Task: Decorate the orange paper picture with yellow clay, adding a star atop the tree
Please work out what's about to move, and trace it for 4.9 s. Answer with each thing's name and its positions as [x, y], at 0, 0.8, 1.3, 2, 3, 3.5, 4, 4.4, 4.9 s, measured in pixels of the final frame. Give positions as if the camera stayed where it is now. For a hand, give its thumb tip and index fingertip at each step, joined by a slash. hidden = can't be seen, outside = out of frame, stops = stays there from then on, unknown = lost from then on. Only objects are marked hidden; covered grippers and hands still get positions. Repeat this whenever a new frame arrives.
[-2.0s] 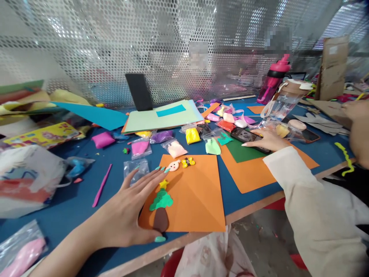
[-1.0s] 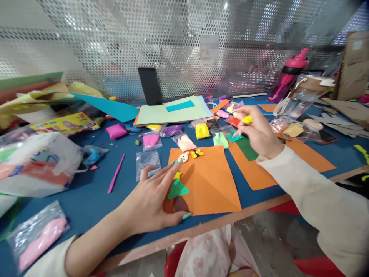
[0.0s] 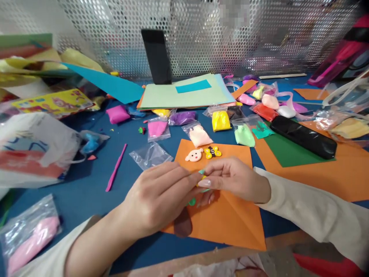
yellow clay lump: [204, 178] [197, 165] [199, 171] [197, 159] [198, 168] [200, 192] [197, 167] [199, 184] [197, 159]
left hand: [198, 189]/[201, 181] [191, 167]/[200, 159] [191, 173]/[200, 171] [177, 156]/[184, 150] [190, 171]/[205, 160] [203, 188]/[215, 184] [192, 170]/[195, 148] [207, 192]/[212, 177] [179, 156]/[184, 153]
right hand: [199, 187]/[199, 188] [201, 162]/[188, 161] [194, 191]/[194, 157] [206, 172]/[194, 171] [195, 201]/[181, 175] [195, 201]/[206, 214] [202, 176]/[187, 172] [196, 188]/[200, 202] [207, 155]/[195, 167]

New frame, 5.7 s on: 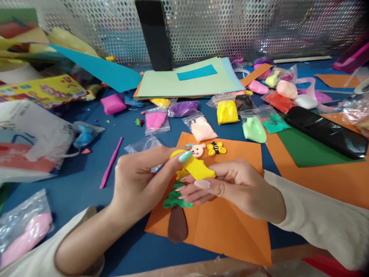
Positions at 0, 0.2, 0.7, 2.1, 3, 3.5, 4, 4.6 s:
yellow clay lump: [196, 167] [192, 165] [201, 179] [206, 193] [202, 174] [200, 176] [203, 156] [211, 157]
left hand: [184, 154]/[194, 161] [169, 140]/[171, 127] [202, 181]/[222, 177] [195, 189]/[197, 203] [186, 182]/[204, 174] [197, 178]/[199, 180] [196, 159]/[201, 147] [208, 165]/[206, 141]
right hand: [192, 183]/[182, 187] [193, 218]/[188, 195] [186, 202]/[204, 213] [196, 188]/[220, 206] [202, 178]/[214, 194] [192, 186]/[210, 206] [202, 161]/[196, 165] [207, 142]/[211, 158]

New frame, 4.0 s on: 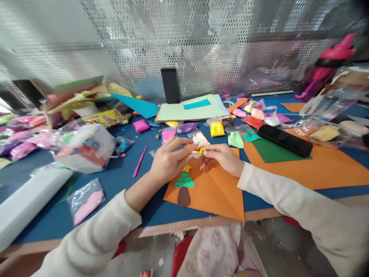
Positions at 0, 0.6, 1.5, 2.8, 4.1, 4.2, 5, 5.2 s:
yellow clay lump: [199, 152] [205, 154] [220, 170] [207, 162] [209, 157] [211, 153] [214, 157] [215, 158]
tiny yellow clay bit: hidden hidden hidden hidden [197, 151] [191, 146] hidden hidden
left hand: [195, 153]/[198, 148] [202, 158]/[201, 145] [187, 146]/[188, 146] [202, 164]/[208, 159] [189, 149]/[191, 153] [185, 145]/[188, 146] [201, 160]/[206, 160] [203, 164]/[205, 166]
right hand: [198, 152]/[195, 159] [202, 145]/[205, 157] [217, 172]/[221, 174] [205, 163]/[214, 174] [210, 158]/[222, 170] [212, 153]/[209, 161] [207, 158]/[198, 159] [205, 163]/[212, 174]

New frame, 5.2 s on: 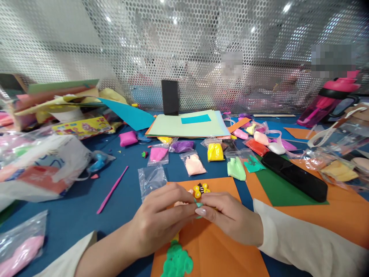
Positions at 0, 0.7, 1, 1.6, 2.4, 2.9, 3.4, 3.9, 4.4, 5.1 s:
yellow clay lump: [210, 197] [216, 197] [222, 202] [221, 200] [216, 192] [212, 186] hidden hidden hidden hidden
pale pink clay animal face: [181, 204] [181, 204] [181, 204] [181, 204] [183, 197] [185, 189] [186, 198] [189, 191] [190, 189] [191, 188]
tiny yellow clay bit: hidden [188, 185] hidden hidden hidden [173, 187] [183, 198] [182, 190] [182, 182] hidden
left hand: [194, 211]/[196, 214] [183, 191]/[189, 190] [182, 194]/[193, 192] [182, 193]/[190, 193] [183, 196]/[173, 214] [174, 190]/[176, 189] [175, 196]/[180, 201] [165, 196]/[166, 208] [173, 186]/[183, 184] [176, 191]/[177, 193]
right hand: [196, 207]/[205, 221] [211, 186]/[203, 194] [215, 194]/[214, 207] [215, 194]/[210, 197] [186, 222]/[181, 190] [190, 177]/[196, 203] [188, 182]/[194, 208] [194, 175]/[196, 203] [194, 176]/[197, 201] [195, 173]/[198, 199]

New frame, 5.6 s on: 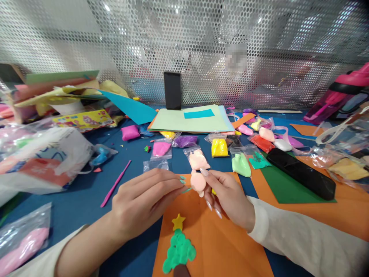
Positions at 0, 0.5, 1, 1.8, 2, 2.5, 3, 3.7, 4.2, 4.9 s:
left hand: [181, 185]/[184, 187] [184, 191]/[184, 193] [185, 198]/[196, 199] [180, 195]/[193, 193] [181, 202]/[188, 199] [177, 196]/[188, 196] [176, 192]/[193, 191] [186, 203]/[177, 207] [186, 197]/[192, 196] [190, 190]/[193, 192]
right hand: [200, 168]/[203, 192] [200, 167]/[202, 192] [200, 167]/[204, 192] [195, 173]/[199, 191] [196, 173]/[202, 192] [198, 171]/[205, 193] [197, 171]/[202, 192] [195, 172]/[201, 193] [193, 176]/[195, 196] [192, 176]/[195, 199]

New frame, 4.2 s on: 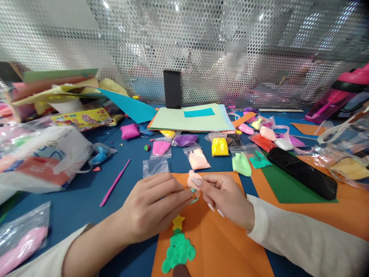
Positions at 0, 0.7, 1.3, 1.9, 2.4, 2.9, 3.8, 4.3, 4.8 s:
pale pink clay animal face: [194, 182] [193, 180] [192, 180] [191, 184] [189, 184] [189, 185] [189, 186] stops
left hand: [186, 196]/[191, 196] [190, 189]/[193, 192] [189, 187]/[191, 188] [191, 185]/[188, 182] [191, 182]/[189, 160] [190, 182]/[186, 162] [190, 184]/[186, 160] [189, 184]/[187, 163] [184, 182]/[188, 182]
right hand: [193, 175]/[195, 196] [192, 176]/[194, 198] [192, 177]/[191, 196] [189, 196]/[188, 198] [187, 196]/[191, 202] [186, 197]/[197, 204] [187, 196]/[199, 205] [185, 199]/[202, 205] [190, 196]/[191, 200]

